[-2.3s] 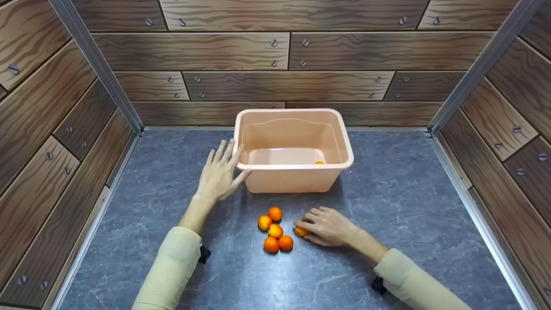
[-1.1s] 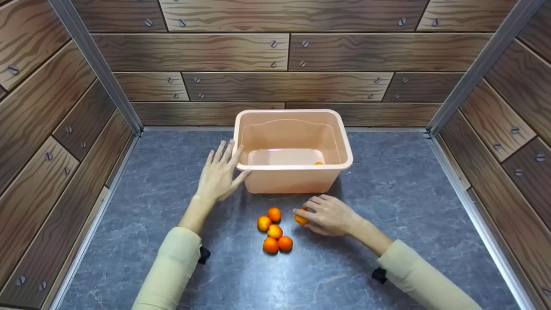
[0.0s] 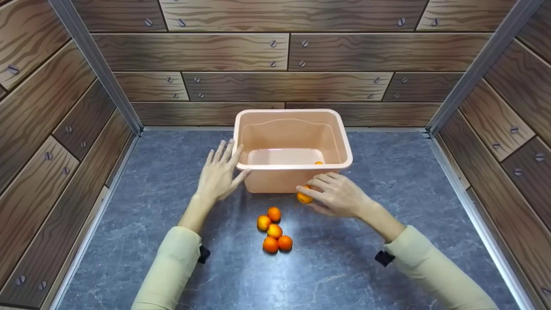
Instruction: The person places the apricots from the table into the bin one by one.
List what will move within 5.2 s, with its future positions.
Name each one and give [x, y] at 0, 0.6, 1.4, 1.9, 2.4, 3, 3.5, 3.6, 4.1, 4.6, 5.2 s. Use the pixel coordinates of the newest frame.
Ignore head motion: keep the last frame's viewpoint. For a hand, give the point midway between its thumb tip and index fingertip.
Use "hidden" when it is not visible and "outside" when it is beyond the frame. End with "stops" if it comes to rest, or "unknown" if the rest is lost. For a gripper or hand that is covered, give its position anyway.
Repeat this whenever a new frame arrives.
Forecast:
yellow-orange apricot: [305, 195] [305, 181] [310, 161] [312, 152] [318, 145] [305, 162] stops
right hand: [311, 200] [311, 186] [314, 167] [315, 158] [321, 152] [321, 150] [322, 154] [322, 155] [323, 163] [314, 182] [302, 212]

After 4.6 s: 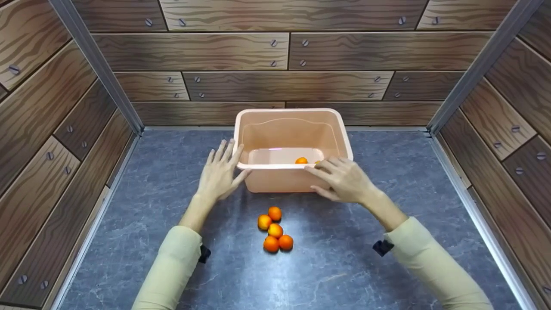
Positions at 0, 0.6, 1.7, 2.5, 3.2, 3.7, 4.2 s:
red-orange apricot: [286, 243] [286, 243] [286, 243] [285, 242] [287, 239] [292, 223] [295, 207]
right hand: [315, 182] [302, 211] [289, 241] [290, 245] [293, 241] [298, 227] [301, 211]

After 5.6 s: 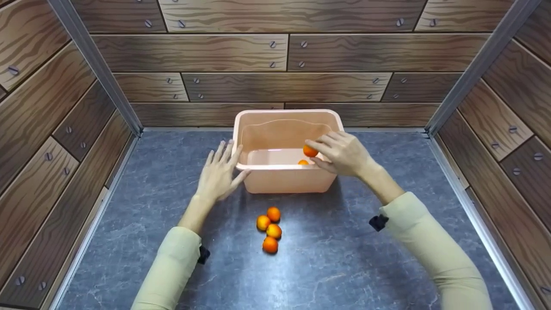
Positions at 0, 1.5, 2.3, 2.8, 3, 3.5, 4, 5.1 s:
right hand: [315, 155] [325, 150] [312, 169] [304, 185] [300, 194] [290, 207] [283, 213] [278, 219]

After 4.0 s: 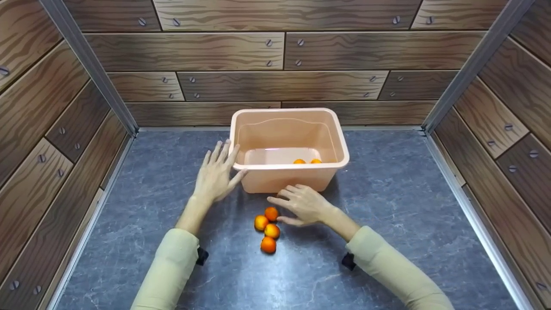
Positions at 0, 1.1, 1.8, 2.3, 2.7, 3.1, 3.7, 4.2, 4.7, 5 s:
orange apricot: [271, 214] [271, 214] [272, 213] [277, 212] [281, 211] [283, 208] [284, 203] [287, 193] [291, 178] [293, 166]
right hand: [281, 212] [276, 218] [278, 219] [283, 218] [286, 217] [288, 215] [289, 209] [292, 198] [296, 183] [297, 173]

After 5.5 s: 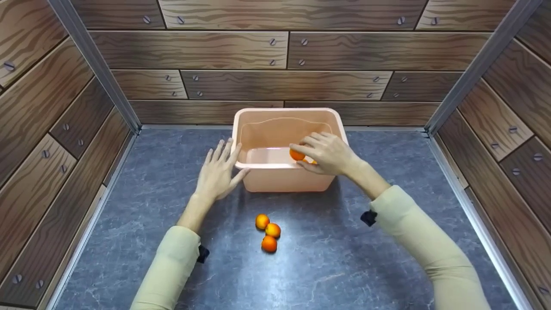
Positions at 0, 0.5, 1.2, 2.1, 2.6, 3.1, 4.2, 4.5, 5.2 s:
right hand: [301, 159] [299, 153] [297, 152] [293, 170] [292, 190] [290, 211] [278, 252] [276, 251] [272, 250]

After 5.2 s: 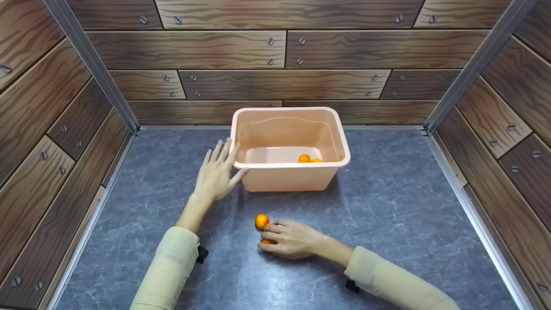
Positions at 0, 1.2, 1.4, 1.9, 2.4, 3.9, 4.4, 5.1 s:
red-orange apricot: [268, 245] [268, 246] [268, 246] [269, 233] [277, 213] [309, 148] [315, 142] [309, 159]
right hand: [272, 250] [271, 251] [271, 251] [274, 238] [279, 218] [309, 154] [316, 148] [317, 151]

